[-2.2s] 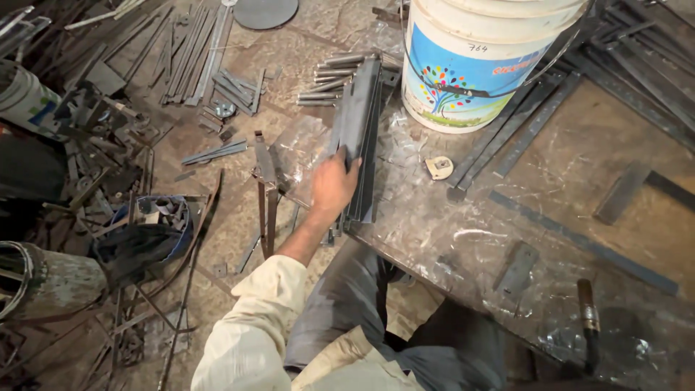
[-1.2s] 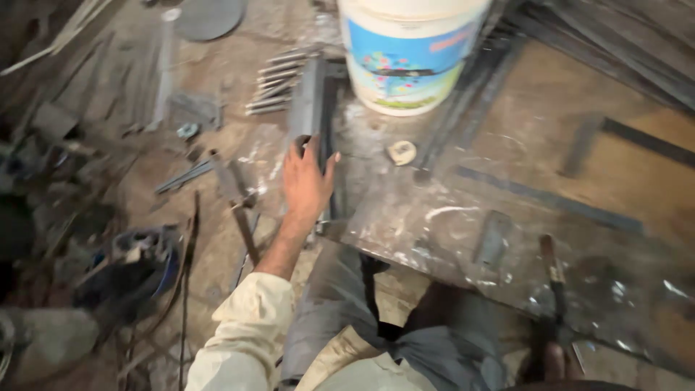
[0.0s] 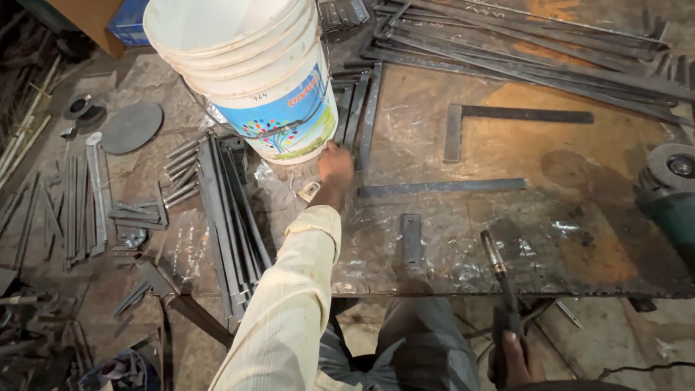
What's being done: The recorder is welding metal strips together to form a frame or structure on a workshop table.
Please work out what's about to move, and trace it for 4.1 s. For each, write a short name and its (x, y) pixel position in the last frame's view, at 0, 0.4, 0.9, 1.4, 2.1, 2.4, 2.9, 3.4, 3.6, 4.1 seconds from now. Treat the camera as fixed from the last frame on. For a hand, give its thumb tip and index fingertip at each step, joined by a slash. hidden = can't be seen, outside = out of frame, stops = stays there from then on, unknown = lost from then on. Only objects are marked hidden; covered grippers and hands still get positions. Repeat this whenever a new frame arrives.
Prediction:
welding torch: (508, 302) (516, 304) (508, 305) (516, 318) (498, 310) (506, 325) (488, 328) (473, 328) stops
flat steel strip with rod end: (370, 115) (370, 115) (370, 116) (375, 125) (383, 174) (355, 263) (348, 275) stops
left hand: (348, 157)/(341, 153) (346, 159)/(342, 155) (367, 160)/(355, 154) (385, 140)/(382, 146) (373, 208)/(363, 206) (348, 281)/(335, 272) (347, 293)/(336, 283) stops
right hand: (511, 333)/(498, 351) (517, 335)/(502, 343) (511, 339)/(497, 347) (520, 353)/(503, 360) (502, 342)/(489, 365) (507, 358)/(493, 364) (490, 360)/(479, 364) (477, 356)/(470, 365) (475, 355)/(468, 364) (473, 350)/(466, 363)

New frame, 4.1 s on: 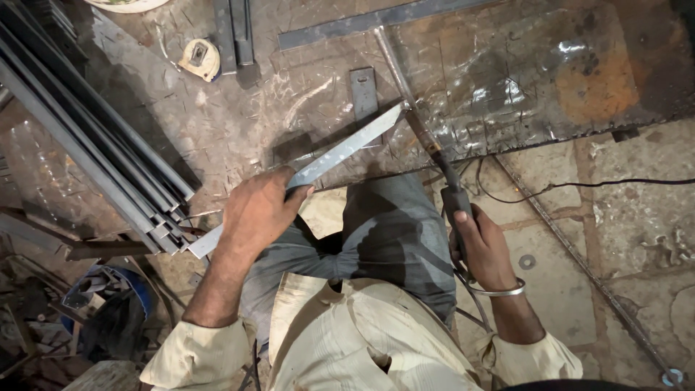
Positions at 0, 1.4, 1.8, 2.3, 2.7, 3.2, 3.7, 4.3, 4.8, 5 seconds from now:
welding torch: (453, 181) (456, 183) (455, 182) (454, 181) (468, 175) (472, 175) (465, 162) (448, 152) stops
flat steel strip with rod end: (301, 177) (301, 178) (300, 177) (300, 176) (298, 178) (302, 167) (299, 155) stops
left hand: (309, 192)/(293, 180) (307, 191)/(290, 178) (308, 189)/(290, 183) (310, 187)/(291, 173) (307, 190)/(286, 184) (300, 188)/(286, 168) (289, 178)/(276, 181) (289, 182)/(274, 184) stops
right hand: (459, 209)/(451, 217) (462, 211)/(454, 213) (459, 210)/(447, 214) (458, 208)/(449, 219) (474, 206)/(460, 202) (476, 208)/(464, 213) (472, 202)/(459, 205) (458, 192)/(444, 191) stops

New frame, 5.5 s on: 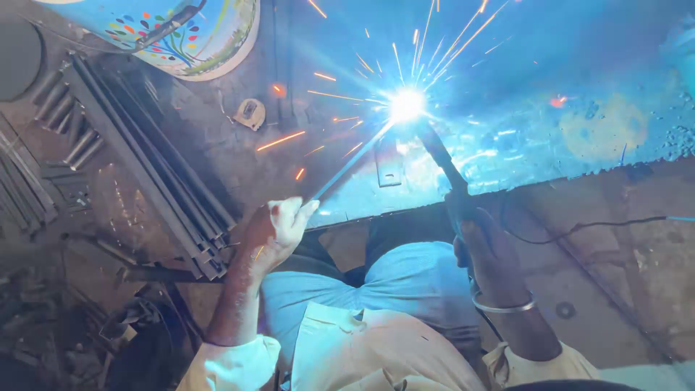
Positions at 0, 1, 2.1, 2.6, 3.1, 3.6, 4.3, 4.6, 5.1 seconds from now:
welding torch: (458, 187) (488, 177) hidden hidden (484, 156) (521, 169) (544, 178) (535, 174) (533, 175)
flat steel strip with rod end: (325, 189) (319, 173) (161, 200) (170, 205) (173, 235) stops
flat steel strip with rod end: (282, 50) (282, 50) (282, 50) (282, 50) (282, 50) (282, 50) outside outside outside
left hand: (311, 214)/(306, 212) (303, 201)/(290, 212) (166, 203)/(166, 214) (170, 210)/(164, 210) (155, 192)/(132, 185) (304, 49)/(290, 44) (297, 45)/(294, 43) (298, 42)/(293, 39) (309, 41)/(292, 34)
right hand: (465, 222)/(456, 227) (495, 218)/(487, 231) unknown

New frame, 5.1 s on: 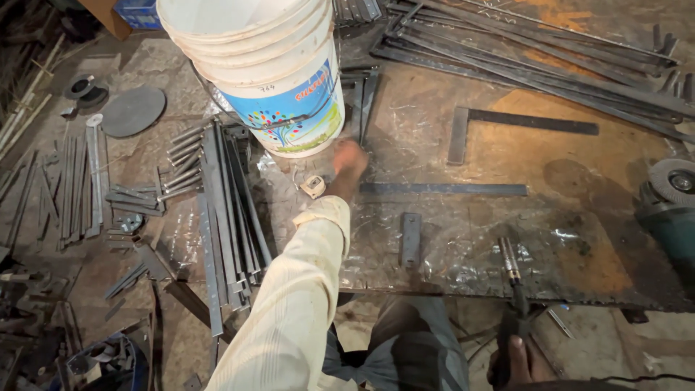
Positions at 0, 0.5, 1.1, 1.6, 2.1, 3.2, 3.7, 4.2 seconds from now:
welding torch: (520, 302) (517, 301) (513, 310) (518, 327) (506, 342) (501, 328) (498, 326) (497, 308)
flat steel strip with rod end: (364, 117) (370, 110) (377, 232) (368, 250) (362, 252) (359, 255) (353, 252) (325, 232)
left hand: (359, 149)/(348, 141) (367, 137)/(353, 140) (351, 243)/(343, 245) (358, 261)/(353, 242) (348, 265)/(343, 244) (325, 268)/(320, 268) (318, 269)/(313, 283) (297, 259)/(278, 246)
right hand: (519, 340)/(504, 334) (515, 334)/(500, 333) (505, 346)/(490, 350) (514, 360)/(495, 360) (506, 375)/(495, 378) (500, 359)/(489, 370) (498, 358)/(487, 367) (501, 345)/(491, 353)

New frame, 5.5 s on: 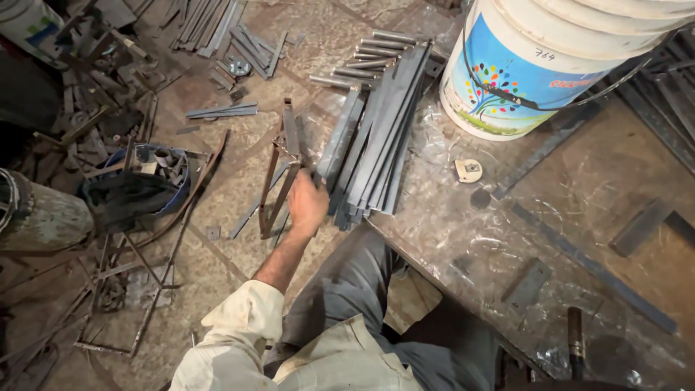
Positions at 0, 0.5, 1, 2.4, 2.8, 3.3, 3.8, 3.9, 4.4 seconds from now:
flat steel strip with rod end: (329, 161) (329, 164) (583, 337) stops
flat steel strip with rod end: (545, 147) (545, 147) (545, 147) (573, 216) (492, 289) (488, 287) (495, 288) (489, 281) (475, 279)
left hand: (322, 181)/(311, 171) (327, 185)/(319, 173) (459, 211)/(452, 193) (537, 253)/(521, 246) (491, 291)/(475, 279) (487, 297)/(472, 278) (490, 301)/(491, 279) (486, 296)/(489, 274) (472, 293)/(474, 272)

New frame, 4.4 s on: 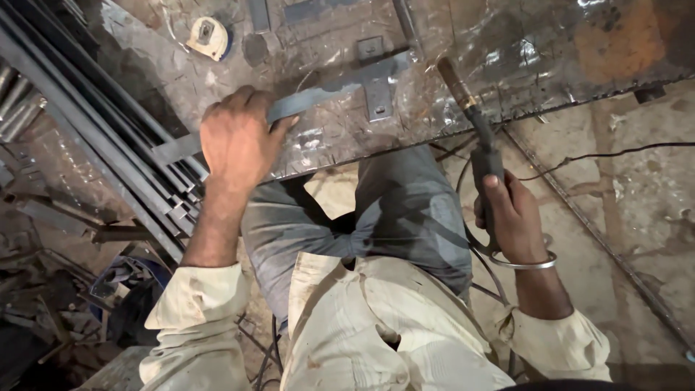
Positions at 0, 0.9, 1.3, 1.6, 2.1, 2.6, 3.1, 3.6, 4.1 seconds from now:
welding torch: (484, 139) (461, 139) (459, 138) (459, 139) (458, 139) (460, 138) (456, 139) (456, 139) (478, 137)
right hand: (490, 175)/(479, 182) (467, 166)/(463, 180) (466, 166)/(460, 177) (462, 164)/(450, 170) (460, 164)/(453, 177) (465, 166)/(461, 173) (461, 167)/(457, 173) (459, 164)/(456, 179) (483, 172)/(472, 171)

